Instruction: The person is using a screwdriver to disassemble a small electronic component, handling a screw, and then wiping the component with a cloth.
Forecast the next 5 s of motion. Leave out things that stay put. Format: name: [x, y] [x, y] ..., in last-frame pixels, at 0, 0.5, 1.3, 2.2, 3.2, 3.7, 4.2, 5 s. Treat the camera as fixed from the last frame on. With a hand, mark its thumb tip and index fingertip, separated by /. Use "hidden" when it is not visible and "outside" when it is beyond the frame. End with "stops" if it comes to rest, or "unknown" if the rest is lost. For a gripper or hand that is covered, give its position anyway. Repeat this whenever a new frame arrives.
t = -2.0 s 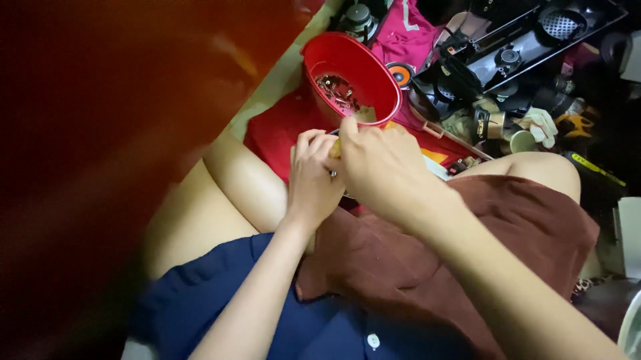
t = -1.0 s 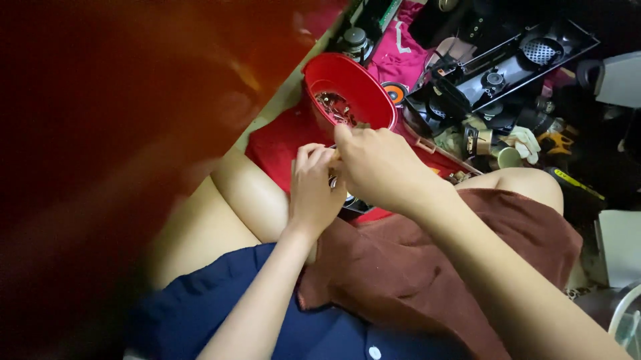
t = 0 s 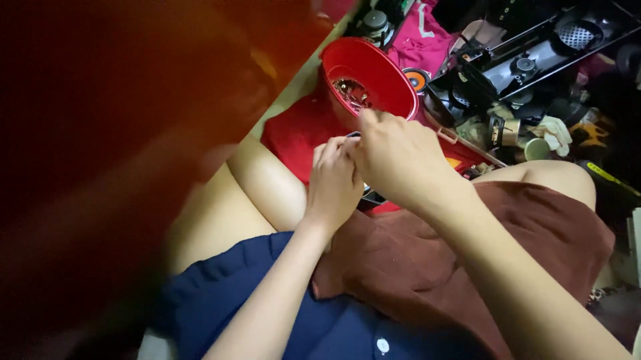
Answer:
yellow screwdriver: [360, 143] [362, 142] [356, 146] [350, 141] [347, 143] [349, 141] [371, 143] [359, 143]
left hand: [352, 166]/[360, 150] [354, 164]/[353, 160] [354, 163]/[358, 157] [354, 163]/[354, 154] [351, 167]/[349, 162] [354, 162]/[351, 159] [365, 168]/[361, 161] [368, 167]/[361, 157]
right hand: [361, 145]/[371, 136] [357, 142]/[383, 135] [369, 155]/[369, 139] [361, 152]/[361, 128] [354, 158]/[353, 127] [341, 144]/[366, 132] [350, 155]/[364, 133] [367, 158]/[368, 134]

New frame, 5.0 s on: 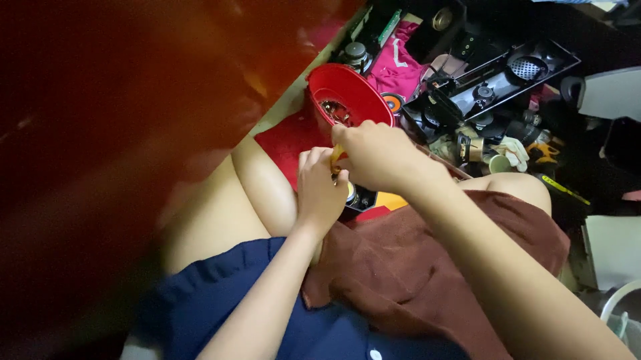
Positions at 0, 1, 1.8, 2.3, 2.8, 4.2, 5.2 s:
yellow screwdriver: [338, 154] hidden [345, 152] [481, 144] [394, 165] [384, 166] [388, 158]
black octagonal speaker housing: [355, 192] [348, 198] [345, 185] [349, 180] [342, 179] [342, 182] [345, 175]
left hand: [346, 177]/[339, 168] [338, 175]/[337, 165] [350, 181]/[335, 154] [371, 190]/[319, 144] [363, 221]/[312, 153] [334, 187]/[341, 183] [366, 210]/[362, 200]
right hand: [345, 167]/[345, 146] [336, 167]/[339, 142] [339, 158]/[361, 145] [502, 144]/[506, 137] [411, 155]/[413, 162] [396, 162]/[410, 170] [400, 174]/[403, 180]

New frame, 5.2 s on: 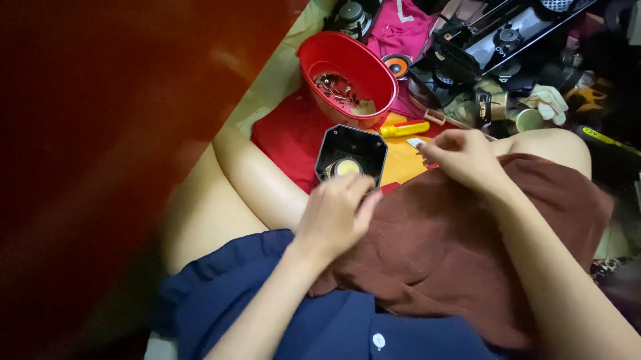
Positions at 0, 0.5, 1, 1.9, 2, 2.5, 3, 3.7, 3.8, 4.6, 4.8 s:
brown cloth: [456, 245] [461, 248] [462, 223] [471, 214] [471, 214] [473, 209] [473, 211] [471, 212] [472, 214] [478, 206] [483, 205]
left hand: [378, 196]/[374, 185] [382, 228]/[371, 233] [342, 169]/[346, 170] [374, 217]/[311, 156] [373, 216]/[312, 159] [376, 218]/[317, 162] [374, 220]/[317, 161] [375, 218]/[319, 160] [374, 219]/[321, 158] [379, 218]/[321, 159] [380, 216]/[324, 156]
right hand: [419, 150]/[424, 155] [416, 228]/[407, 185] [419, 201]/[392, 179] [331, 184]/[343, 178] [321, 179]/[340, 180] [319, 183]/[332, 181] [323, 170]/[332, 179] [320, 183]/[328, 188] [323, 174]/[330, 181] [327, 182]/[336, 185] [343, 181]/[342, 184]

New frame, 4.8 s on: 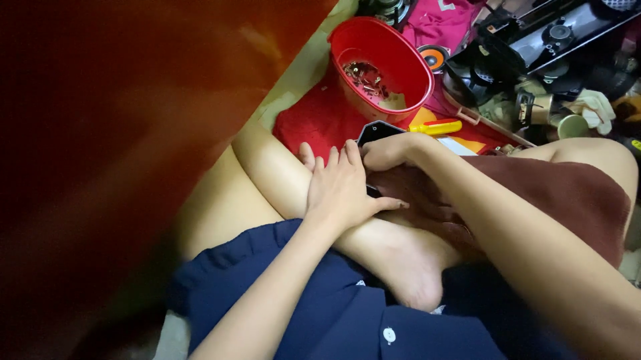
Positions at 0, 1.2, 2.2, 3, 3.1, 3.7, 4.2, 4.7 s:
left hand: [405, 207]/[349, 142] [387, 201]/[347, 143] stops
right hand: [367, 169]/[365, 173] [372, 167]/[378, 164] [362, 155]/[371, 162] [377, 150]/[377, 154] [375, 153]/[378, 156] [368, 156]/[375, 157] [370, 166]/[375, 171] [374, 156]/[376, 158]

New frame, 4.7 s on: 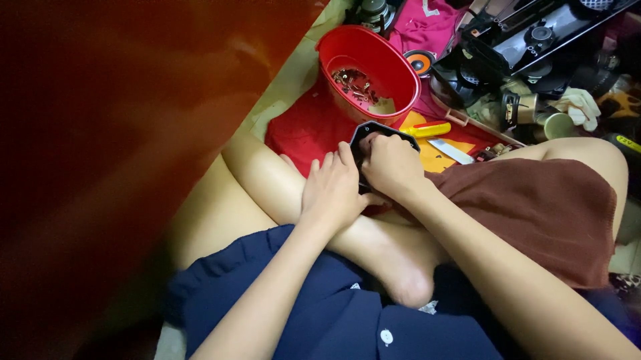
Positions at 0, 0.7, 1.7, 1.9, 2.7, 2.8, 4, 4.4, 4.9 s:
black octagonal speaker housing: [383, 154] [383, 154] [385, 153] [384, 153] [384, 150] [384, 150] [375, 138] [391, 142] [391, 142]
brown cloth: [508, 211] [508, 210] [511, 209] [511, 209] [511, 208] [511, 208] [472, 196] [511, 181] [507, 199]
left hand: [375, 201]/[341, 147] [380, 201]/[341, 147] [375, 200]/[342, 147] [375, 200]/[342, 147] [379, 197]/[341, 143] [377, 196]/[341, 142] [384, 195]/[349, 142] [431, 195]/[414, 116] [419, 165]/[422, 150]
right hand: [365, 158]/[367, 160] [362, 174]/[362, 174] [361, 172]/[370, 173] [361, 172]/[370, 172] [359, 168]/[369, 158] [364, 163]/[374, 156] [369, 148]/[365, 140] [492, 131]/[468, 126] [483, 136]/[509, 132]

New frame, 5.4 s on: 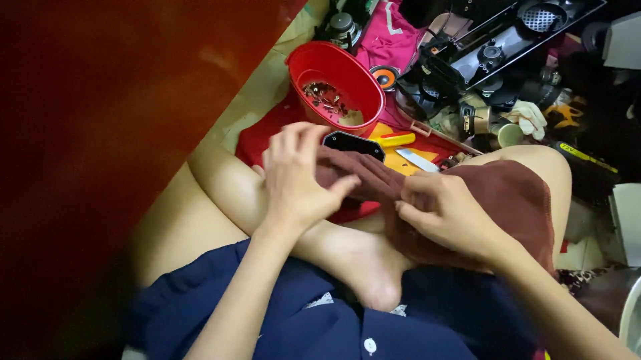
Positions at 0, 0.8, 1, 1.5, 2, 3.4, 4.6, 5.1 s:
brown cloth: [446, 210] [446, 206] [475, 211] [475, 189] [469, 257] [435, 258] [415, 262] [415, 262]
left hand: [354, 182]/[331, 129] [351, 165]/[347, 163] [390, 180]/[380, 181] [404, 218]/[381, 197] [417, 179]/[400, 167] [405, 249]/[384, 235] [385, 225]/[385, 230] [381, 228]/[380, 235]
right hand: [398, 214]/[411, 215] [390, 205]/[399, 154] [392, 198]/[385, 146] [557, 158]/[523, 153] [591, 172]/[584, 164] [462, 240]/[486, 250] [374, 143]/[385, 136] [330, 132]/[341, 122]

